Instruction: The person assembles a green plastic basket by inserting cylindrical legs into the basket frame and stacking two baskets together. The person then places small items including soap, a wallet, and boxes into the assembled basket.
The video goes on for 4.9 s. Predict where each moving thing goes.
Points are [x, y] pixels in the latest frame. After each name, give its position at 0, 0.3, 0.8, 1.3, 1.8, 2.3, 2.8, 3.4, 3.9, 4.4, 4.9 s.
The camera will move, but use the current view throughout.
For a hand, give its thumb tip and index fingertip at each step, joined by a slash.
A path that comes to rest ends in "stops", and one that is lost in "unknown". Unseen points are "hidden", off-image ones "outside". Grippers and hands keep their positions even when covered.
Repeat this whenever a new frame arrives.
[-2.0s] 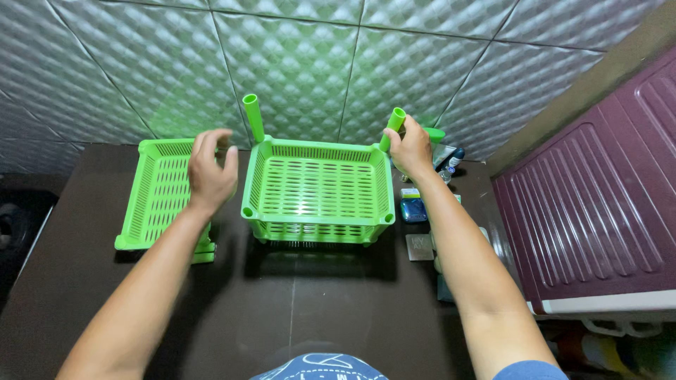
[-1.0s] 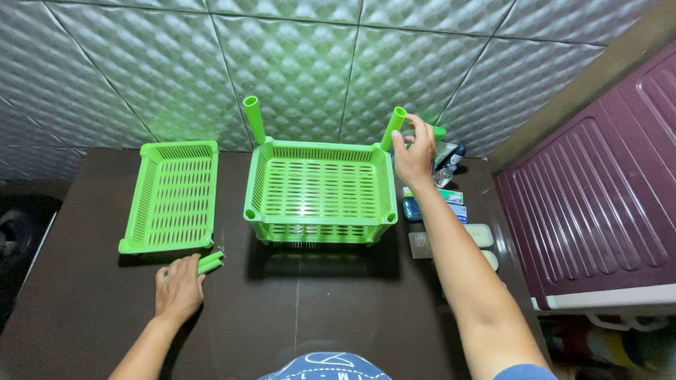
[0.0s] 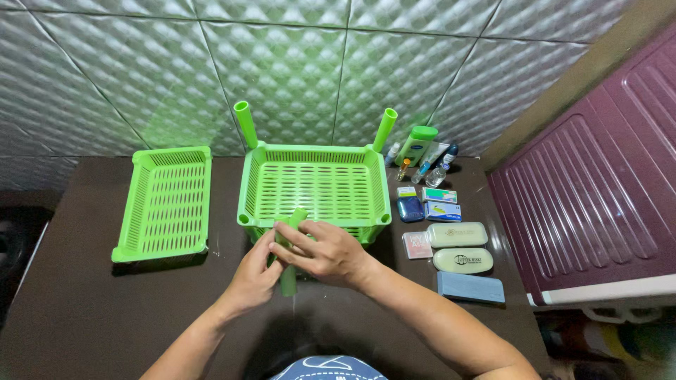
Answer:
green slotted plastic basket: [167, 206] [167, 206] [167, 206] [167, 206] [167, 206] [167, 206] [167, 206] [167, 206] [157, 202] [59, 131] [230, 81]
green cylindrical leg: [288, 232] [306, 227] [254, 194] [231, 194] [225, 207] [239, 212] [240, 207] [241, 201] stops
green cylindrical leg: [288, 268] [314, 258] [407, 196] [398, 205] [397, 202] [397, 203] [396, 204] [394, 202] [395, 203] stops
left hand: [283, 259]/[287, 227] [309, 239]/[308, 213] [252, 208]/[246, 180] [230, 204]/[222, 190] [223, 211]/[217, 201] [236, 202]/[229, 196] [259, 205]/[243, 193] [162, 244]/[144, 270] [163, 252]/[155, 245] [104, 222]/[73, 204] [253, 178]/[232, 156]
right hand: [296, 255]/[272, 243] [324, 236]/[312, 222] [397, 213]/[398, 195] [393, 219]/[392, 205] [392, 218]/[391, 201] [390, 219]/[390, 202] [390, 219]/[389, 203] [387, 217]/[388, 203] [386, 219]/[388, 203] [391, 192]/[409, 153] [297, 144]/[310, 100]

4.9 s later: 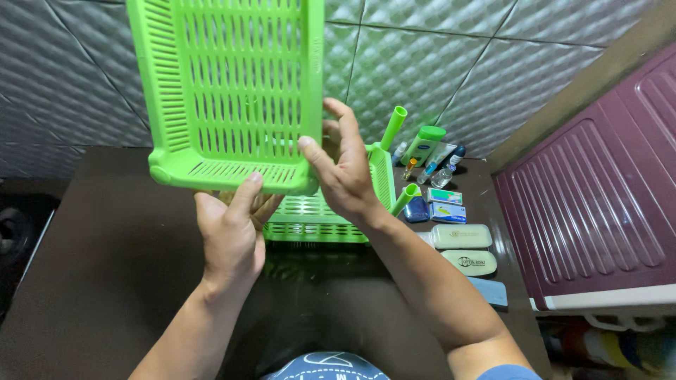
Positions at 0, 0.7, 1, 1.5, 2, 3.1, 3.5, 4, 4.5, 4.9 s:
green slotted plastic basket: [235, 79] [321, 138] [323, 129] [323, 127] [321, 132] [324, 138] stops
left hand: [255, 175]/[234, 153] [236, 103]/[246, 98] [245, 101]/[258, 90] [244, 103]/[260, 81] [245, 110]/[262, 97] [251, 119]/[260, 91] [245, 120]/[233, 89] [255, 112]/[217, 67] [275, 136]/[232, 94] [275, 136]/[230, 92]
right hand: [300, 141]/[313, 97] [402, 98]/[385, 87] [414, 107]/[413, 84] [406, 92]/[400, 91] [404, 95]/[401, 93] [403, 101]/[404, 91] [404, 100]/[408, 88] [373, 132]/[393, 108] [376, 131]/[391, 114] [382, 128]/[392, 112]

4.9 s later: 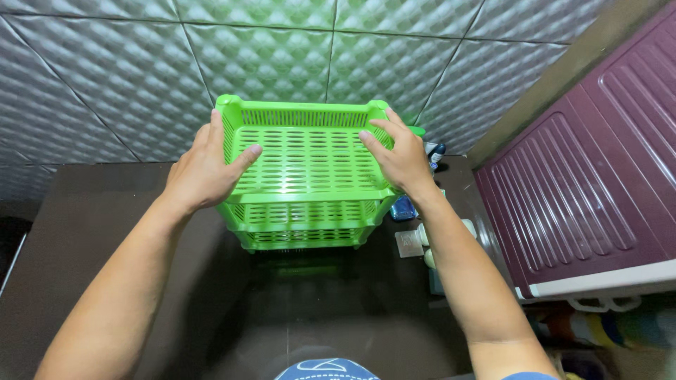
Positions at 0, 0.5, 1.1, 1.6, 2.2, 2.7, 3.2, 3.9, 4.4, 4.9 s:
blue-gray rectangular case: [436, 283] [436, 283] [458, 284] [444, 290] [300, 252] hidden hidden hidden hidden hidden
left hand: [258, 149]/[211, 106] [256, 148]/[212, 106] [244, 144]/[217, 104] stops
right hand: [364, 137]/[374, 121] [432, 140]/[425, 133] [448, 301]/[444, 269] [440, 304]/[437, 271] [308, 263]/[297, 243] [304, 207]/[303, 197] [307, 201]/[307, 184] [306, 201]/[308, 183] [352, 272]/[343, 260] [468, 228]/[487, 220]

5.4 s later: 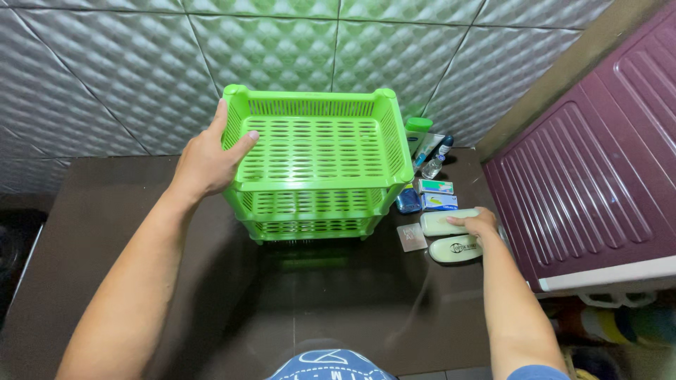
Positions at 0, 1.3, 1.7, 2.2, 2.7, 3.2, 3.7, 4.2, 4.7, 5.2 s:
cream rectangular glasses case: [450, 222] [325, 258] [317, 228] [330, 222] [335, 222] [334, 222] [328, 224] stops
cream oval glasses case with black logo: [457, 249] [457, 249] [457, 249] [454, 244] [441, 247] [398, 272] [306, 245] [279, 229] hidden hidden
left hand: [254, 136]/[220, 98] [314, 280]/[311, 239] [307, 245]/[300, 226] [317, 231]/[310, 227] [328, 227]/[316, 205] [325, 224]/[315, 204] [286, 235]/[283, 230] [233, 224]/[195, 200] [246, 186]/[218, 153] [249, 187]/[219, 155]
right hand: [447, 220]/[472, 209] [344, 249]/[350, 241] [420, 247]/[429, 238] [436, 237]/[474, 233] [422, 257]/[456, 238] [387, 291]/[409, 265] [302, 266]/[318, 229] [274, 228]/[281, 205] [258, 203]/[264, 185] [255, 202]/[257, 187]

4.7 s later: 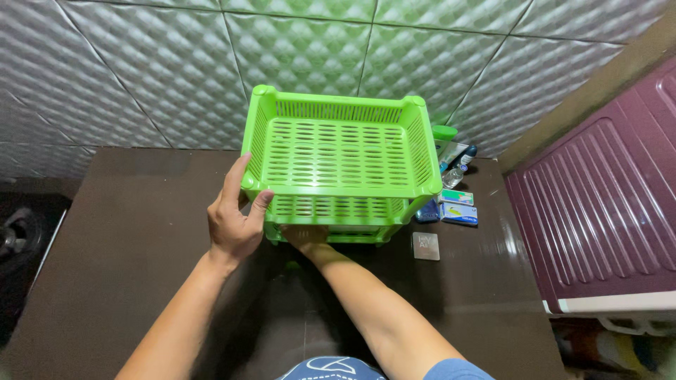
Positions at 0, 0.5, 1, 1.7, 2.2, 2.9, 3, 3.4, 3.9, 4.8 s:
right hand: [278, 203]/[285, 185] [275, 202]/[278, 188] [274, 205]/[275, 188] [276, 207]/[277, 193] [285, 243]/[287, 221] [411, 258]/[434, 227] [409, 260]/[432, 229] [415, 264]/[426, 236] [411, 260]/[426, 231] [299, 191]/[305, 177]

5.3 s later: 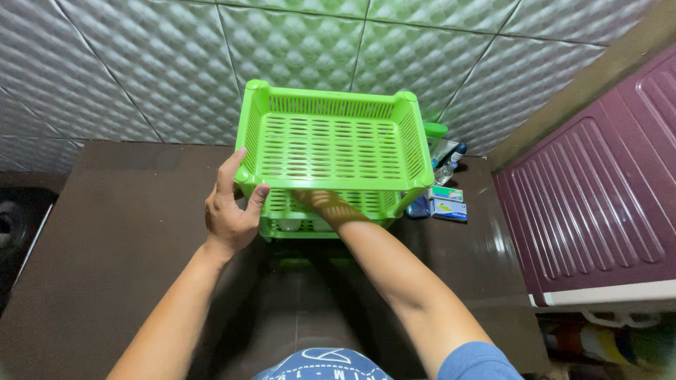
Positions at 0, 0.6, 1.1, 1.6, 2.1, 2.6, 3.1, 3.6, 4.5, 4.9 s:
dark blue glossy case: [418, 207] [418, 207] [408, 214] [399, 236] [339, 218] [287, 197] stops
blue and white small box: [448, 210] [448, 210] [448, 210] [448, 210] [448, 210] [448, 210] [448, 210] [448, 210] [448, 212] [427, 231]
right hand: [285, 175]/[287, 161] [416, 229]/[424, 215] [397, 230]/[405, 206] [399, 248]/[402, 223] [337, 242]/[347, 206] [281, 208]/[281, 168] [283, 208]/[277, 182] [333, 223]/[332, 212] [430, 220]/[456, 203] [407, 249]/[443, 221]

